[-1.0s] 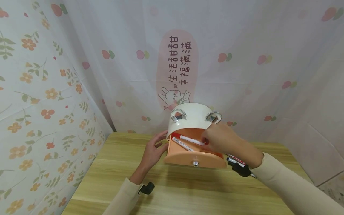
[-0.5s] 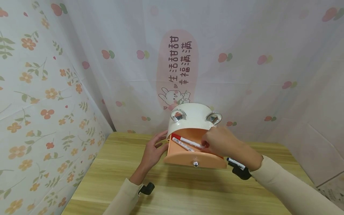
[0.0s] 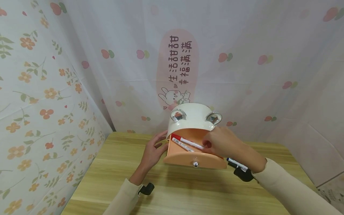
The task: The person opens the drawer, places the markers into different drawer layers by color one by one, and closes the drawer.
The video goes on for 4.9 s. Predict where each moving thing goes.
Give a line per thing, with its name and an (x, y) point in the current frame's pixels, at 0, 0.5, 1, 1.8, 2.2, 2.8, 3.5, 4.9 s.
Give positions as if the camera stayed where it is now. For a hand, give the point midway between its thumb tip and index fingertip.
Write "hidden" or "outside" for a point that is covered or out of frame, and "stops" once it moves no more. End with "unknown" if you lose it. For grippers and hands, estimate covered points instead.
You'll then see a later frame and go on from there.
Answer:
right hand: (206, 150) (214, 142) (229, 140) (241, 155) (245, 160) (252, 164) (255, 166) (254, 167)

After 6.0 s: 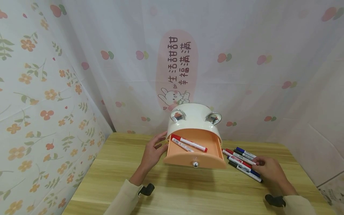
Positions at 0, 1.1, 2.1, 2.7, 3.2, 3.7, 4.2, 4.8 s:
red-capped white marker: (240, 157) (240, 154) (239, 152) (239, 151) (239, 149) (240, 147) (241, 145) (242, 142)
right hand: (255, 165) (255, 162) (254, 159) (253, 157) (254, 156) (255, 153) (257, 153) (259, 150)

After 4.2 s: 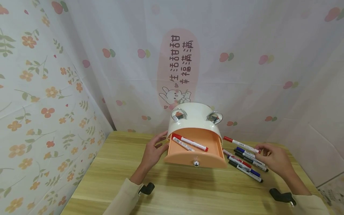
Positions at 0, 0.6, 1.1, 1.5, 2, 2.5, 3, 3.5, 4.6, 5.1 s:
red-capped white marker: (241, 145) (243, 142) (242, 139) (241, 140) (231, 140) (216, 137) (207, 135) (202, 133) (195, 135) (195, 136)
right hand: (257, 153) (259, 150) (261, 148) (261, 149) (251, 148) (235, 142) (224, 137) (217, 135) (208, 144) (209, 145)

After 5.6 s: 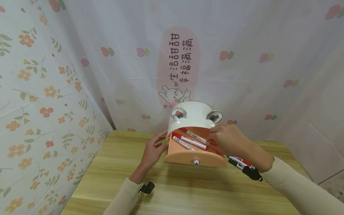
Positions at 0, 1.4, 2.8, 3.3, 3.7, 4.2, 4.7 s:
red-capped white marker: (239, 159) (239, 159) (239, 159) (237, 157) (238, 156) (239, 153) (239, 141)
right hand: (211, 145) (240, 152) (247, 164) (247, 164) (247, 163) (247, 159) (249, 148)

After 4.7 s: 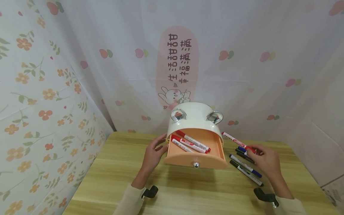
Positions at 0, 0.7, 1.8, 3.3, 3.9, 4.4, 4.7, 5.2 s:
red-capped white marker: (239, 143) (242, 131) (234, 127) (216, 136) (212, 136) (209, 137) (207, 136) (203, 137)
right hand: (250, 150) (255, 138) (250, 134) (229, 141) (224, 142) (222, 142) stops

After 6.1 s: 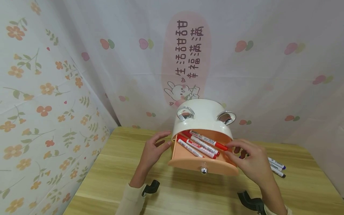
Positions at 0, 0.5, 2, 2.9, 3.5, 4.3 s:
right hand: (229, 151) (228, 151) (231, 151) (228, 164) (213, 174) (208, 175)

